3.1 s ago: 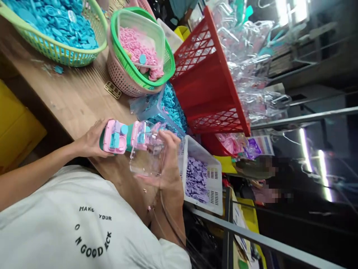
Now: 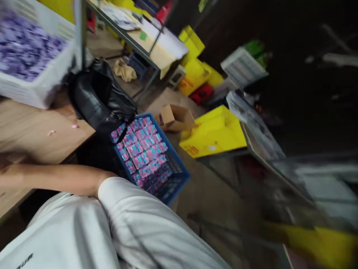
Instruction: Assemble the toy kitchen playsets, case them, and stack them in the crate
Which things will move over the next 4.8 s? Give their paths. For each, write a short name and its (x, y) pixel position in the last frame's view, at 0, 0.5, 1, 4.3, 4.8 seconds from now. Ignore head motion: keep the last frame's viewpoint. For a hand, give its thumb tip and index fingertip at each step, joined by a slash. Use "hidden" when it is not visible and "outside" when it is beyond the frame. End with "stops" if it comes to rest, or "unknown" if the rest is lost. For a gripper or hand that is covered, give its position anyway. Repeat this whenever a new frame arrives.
pink and teal toy kitchen playset: hidden hidden (147, 150) (133, 152) (143, 147)
clear plastic cover: hidden hidden (149, 144) (133, 145) (144, 142)
cased pink and teal toy playset: hidden (124, 138) (166, 162) hidden hidden

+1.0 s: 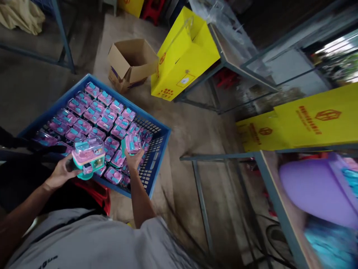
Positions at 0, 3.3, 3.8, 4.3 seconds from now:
pink and teal toy kitchen playset: (89, 160) (83, 162) (88, 152) (105, 157)
clear plastic cover: (88, 149) (80, 152) (87, 143) (106, 148)
cased pink and teal toy playset: (133, 144) hidden hidden (139, 123)
left hand: (86, 172)/(83, 154) (73, 167)/(74, 159) (85, 153)/(81, 150) (99, 163)/(98, 153)

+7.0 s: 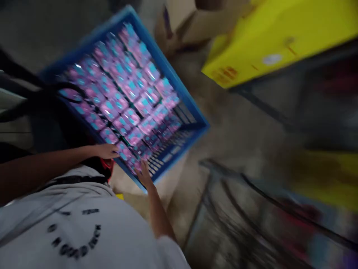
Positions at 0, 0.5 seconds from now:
left hand: (125, 157)/(121, 155) (28, 191)/(44, 178)

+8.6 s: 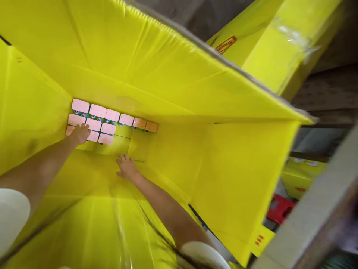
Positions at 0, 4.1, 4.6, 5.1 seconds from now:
teal toy base with pink top: (106, 139) hidden hidden (260, 268)

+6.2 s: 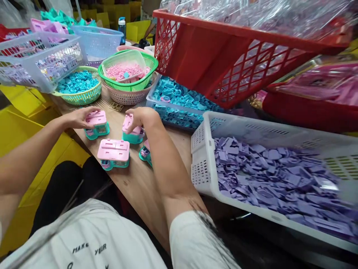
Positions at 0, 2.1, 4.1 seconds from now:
teal toy base with pink top: (97, 124) (88, 105) hidden
teal toy base with pink top: (114, 154) (136, 129) hidden
teal toy base with pink top: (146, 152) (156, 141) (160, 148)
left hand: (95, 127)/(98, 110) (131, 132)/(151, 122) (253, 143)/(256, 147)

